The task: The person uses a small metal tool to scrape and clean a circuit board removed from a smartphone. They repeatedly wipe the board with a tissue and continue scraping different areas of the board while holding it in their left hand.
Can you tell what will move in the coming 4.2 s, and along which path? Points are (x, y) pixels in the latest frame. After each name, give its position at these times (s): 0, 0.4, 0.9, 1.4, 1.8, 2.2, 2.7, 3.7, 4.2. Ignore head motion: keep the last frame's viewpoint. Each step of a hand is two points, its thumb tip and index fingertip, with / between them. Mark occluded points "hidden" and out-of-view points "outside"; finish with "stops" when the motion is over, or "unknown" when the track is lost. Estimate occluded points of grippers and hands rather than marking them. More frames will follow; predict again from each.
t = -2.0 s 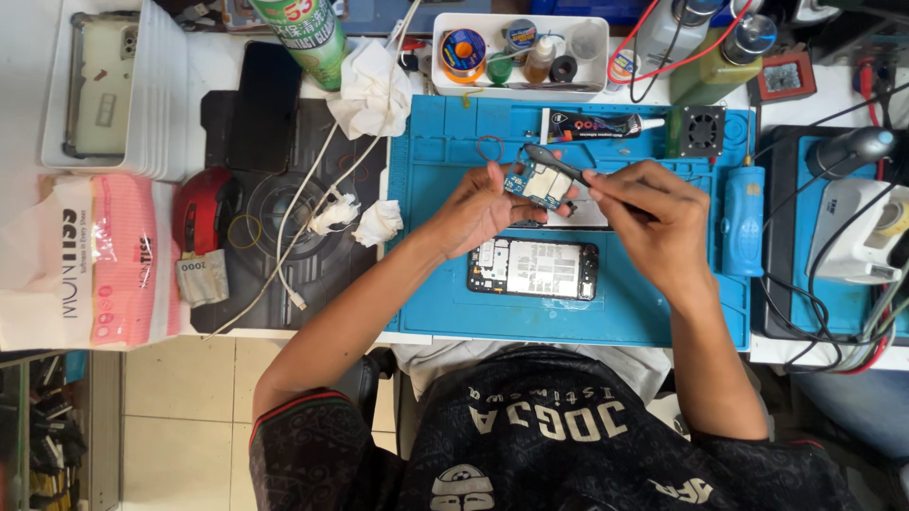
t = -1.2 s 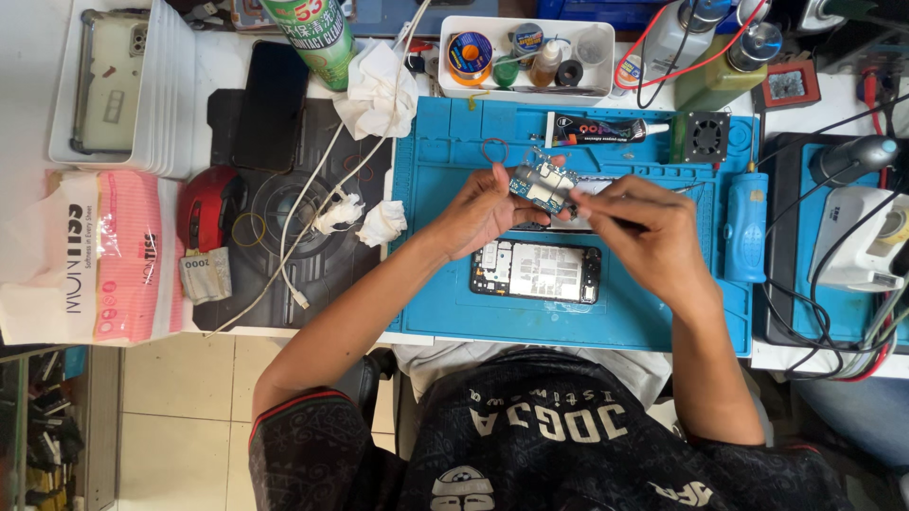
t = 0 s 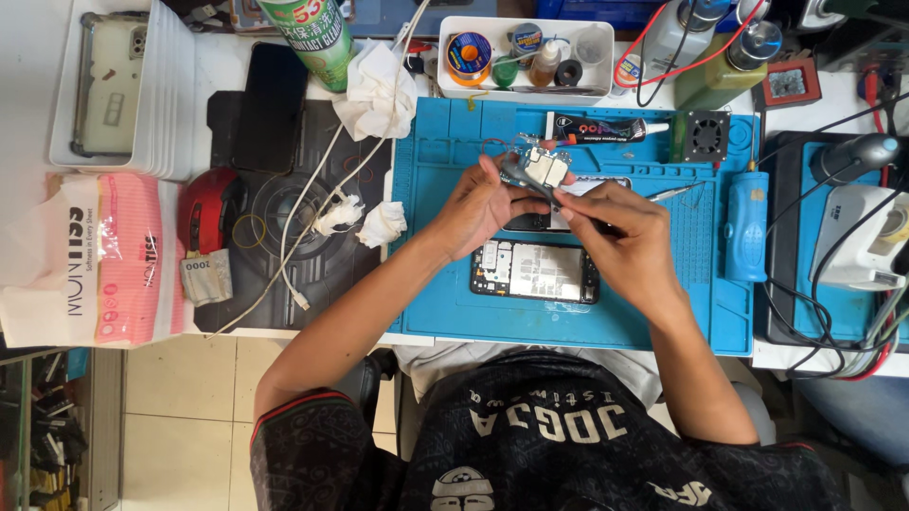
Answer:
black and red toothbrush: (568, 206) (577, 190) (586, 185) (571, 211) (593, 200) (609, 186) (590, 200) (618, 203) (600, 215)
left hand: (488, 158)/(544, 153) (491, 160)/(546, 150) (501, 168)/(550, 162) (504, 175)/(541, 168) (507, 182)/(549, 165) (509, 185)/(546, 178) (514, 191)/(558, 153) (501, 186)/(548, 173) (500, 166)/(539, 128)
right hand: (566, 216)/(560, 192) (580, 206)/(572, 185) (582, 201)/(579, 174) (575, 213)/(572, 189) (586, 208)/(589, 182) (599, 201)/(603, 176) (580, 213)/(581, 189) (612, 208)/(616, 184) (597, 222)/(598, 198)

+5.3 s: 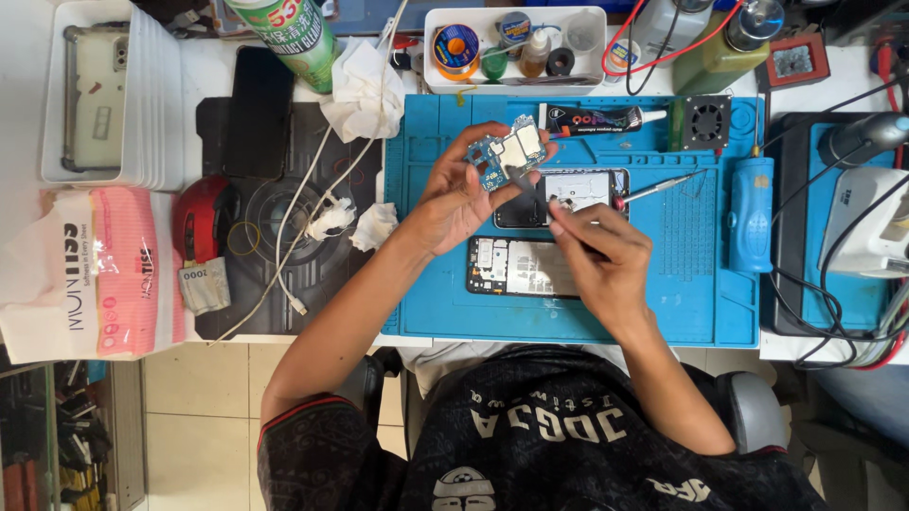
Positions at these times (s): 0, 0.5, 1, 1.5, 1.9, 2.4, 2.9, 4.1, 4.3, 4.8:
blue phone motherboard with metal shields: (508, 153) (506, 153) (506, 157) (508, 155) (517, 165) (517, 167) (515, 165) (517, 170) (522, 170) (525, 167)
black and red toothbrush: (561, 220) (555, 223) (557, 220) (559, 218) (573, 203) (561, 217) (558, 216) (771, 56) (579, 213) (565, 224)
left hand: (471, 170)/(509, 131) (474, 171)/(508, 131) (476, 174)/(511, 134) (478, 172)/(513, 134) (484, 178)/(525, 128) (482, 186)/(530, 136) (484, 191)/(521, 168) (481, 179)/(511, 184) (485, 178)/(509, 189) (485, 182)/(530, 160)
right hand: (560, 221)/(561, 196) (557, 225)/(559, 201) (557, 223)/(560, 200) (557, 221)/(562, 196) (561, 216)/(564, 190) (555, 228)/(553, 202) (557, 222)/(556, 197) (745, 112)/(763, 72) (588, 214)/(583, 193) (575, 226)/(570, 199)

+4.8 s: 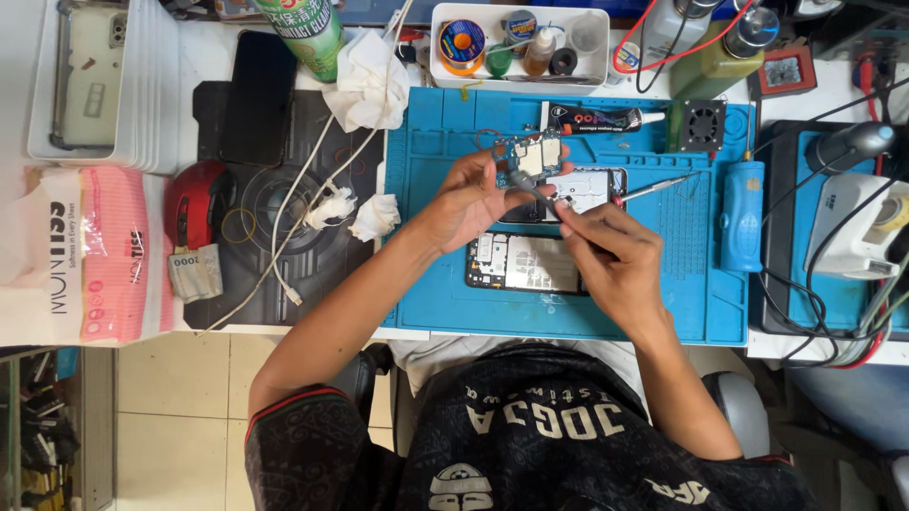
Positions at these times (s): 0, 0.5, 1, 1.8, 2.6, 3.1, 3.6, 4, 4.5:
black and red toothbrush: (568, 219) (568, 214) (563, 216) (574, 217) (574, 199) (567, 209) (595, 188) (599, 195) (560, 243)
left hand: (491, 173)/(536, 153) (493, 177)/(518, 181) (489, 170)/(530, 157) (486, 165)/(536, 129) (496, 175)/(546, 134) (498, 182)/(548, 139) (499, 182)/(547, 146) (493, 177)/(547, 146) (508, 190)/(547, 141)
right hand: (577, 220)/(574, 193) (580, 215)/(579, 189) (575, 221)/(575, 194) (566, 229)/(572, 203) (561, 220)/(563, 190) (553, 220)/(554, 193) (588, 202)/(596, 175) (594, 207)/(603, 182) (557, 250)/(557, 225)

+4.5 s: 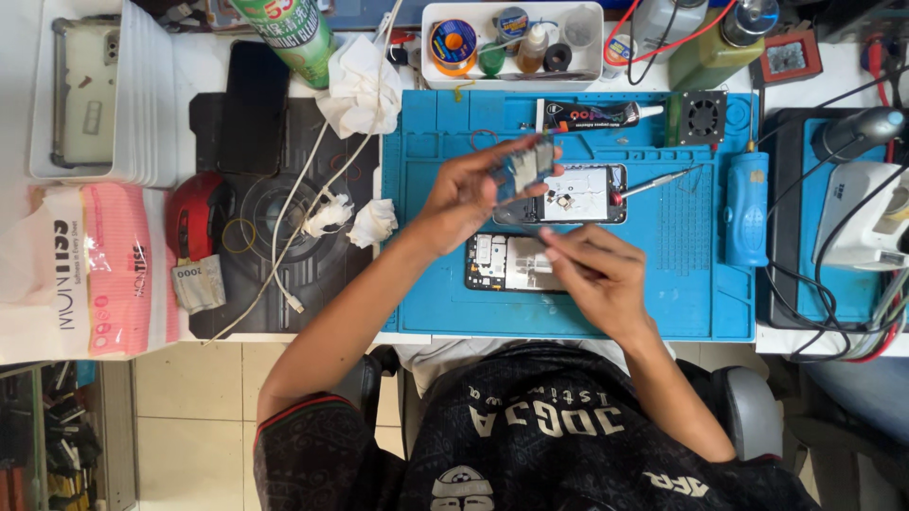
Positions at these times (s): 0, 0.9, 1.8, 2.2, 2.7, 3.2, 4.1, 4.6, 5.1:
blue phone motherboard with metal shields: (523, 168) (533, 160) (523, 151) (537, 164) (548, 181) (490, 167) (458, 207) (454, 206) (451, 205)
black and red toothbrush: (558, 244) (620, 203) (666, 189) (625, 180) (600, 157) (627, 149) (562, 185) (551, 191) (563, 189)
left hand: (501, 194)/(541, 142) (545, 201)/(531, 143) (493, 138)/(540, 157) (505, 146)/(535, 169) (536, 197)/(532, 149) (480, 173)/(474, 156) (460, 222)/(452, 185) (508, 208)/(504, 199) (545, 210)/(532, 202)
right hand: (555, 251)/(554, 226) (629, 210)/(620, 186) (676, 197)/(668, 175) (595, 199)/(596, 190) (571, 177)/(577, 189) (607, 171)/(619, 170) (553, 216)/(558, 190) (559, 216)/(561, 197) (565, 216)/(568, 192)

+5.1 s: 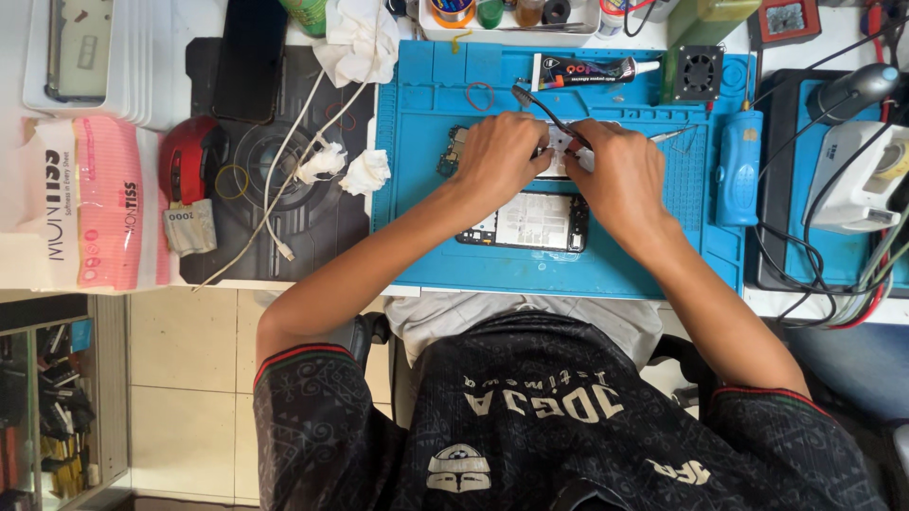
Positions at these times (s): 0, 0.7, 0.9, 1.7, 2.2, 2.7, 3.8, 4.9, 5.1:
black and red toothbrush: (568, 131) (526, 106) (479, 106) (567, 106) (543, 103) (465, 101) (698, 92) (630, 114) (619, 121)
silver screwdriver with red cap: (665, 136) (665, 136) (665, 136) (665, 136) (665, 136) (665, 136) (707, 96) hidden hidden
flat silver phone battery: (560, 153) (560, 153) (560, 153) (560, 153) (560, 153) (560, 153) (560, 153) (582, 121) (577, 130)
left hand: (550, 156)/(536, 148) (469, 147)/(461, 140) (471, 152)/(465, 142) (528, 291)/(536, 250) (567, 342)/(562, 307) (570, 339)/(554, 312) (585, 170)/(600, 100) (579, 156)/(606, 80) (571, 168)/(598, 94)
right hand: (570, 159)/(573, 133) (532, 145)/(526, 116) (489, 142)/(482, 116) (564, 144)/(564, 99) (547, 140)/(541, 100) (466, 138)/(461, 98) (674, 125)/(693, 107) (610, 148)/(617, 127) (602, 162)/(613, 134)

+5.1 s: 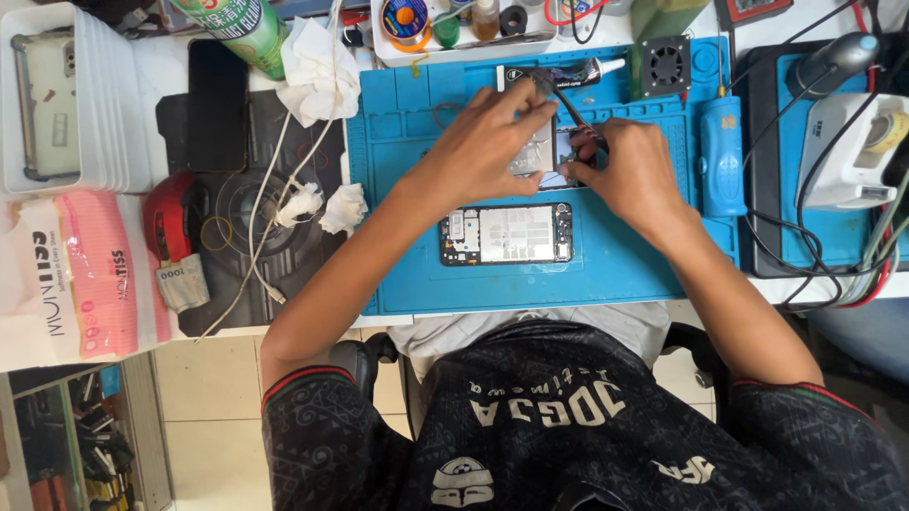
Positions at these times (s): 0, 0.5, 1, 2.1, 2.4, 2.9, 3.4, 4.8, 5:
black and red toothbrush: (581, 125) (598, 109) (623, 100) (660, 95) (619, 108) (664, 100) (660, 104) outside outside
flat silver phone battery: (531, 148) (549, 161) (550, 160) (538, 168) stops
small blue charging sub-board: hidden hidden (592, 116) (603, 128) (573, 148) (591, 135) (590, 132) (558, 123) (568, 126)
left hand: (538, 180)/(552, 105) (547, 191)/(562, 121) (551, 192)/(564, 118) (280, 97)/(185, 62) (503, 175)/(471, 115) (583, 179)/(603, 115) (574, 138)/(595, 115) (555, 153)/(571, 97) (564, 162)/(580, 104)
right hand: (570, 168)/(577, 139) (583, 148)/(592, 133) (597, 115)/(608, 108) (613, 122)/(625, 117) (580, 147)/(588, 141) (605, 142)/(615, 130) (600, 141)/(606, 132) outside outside

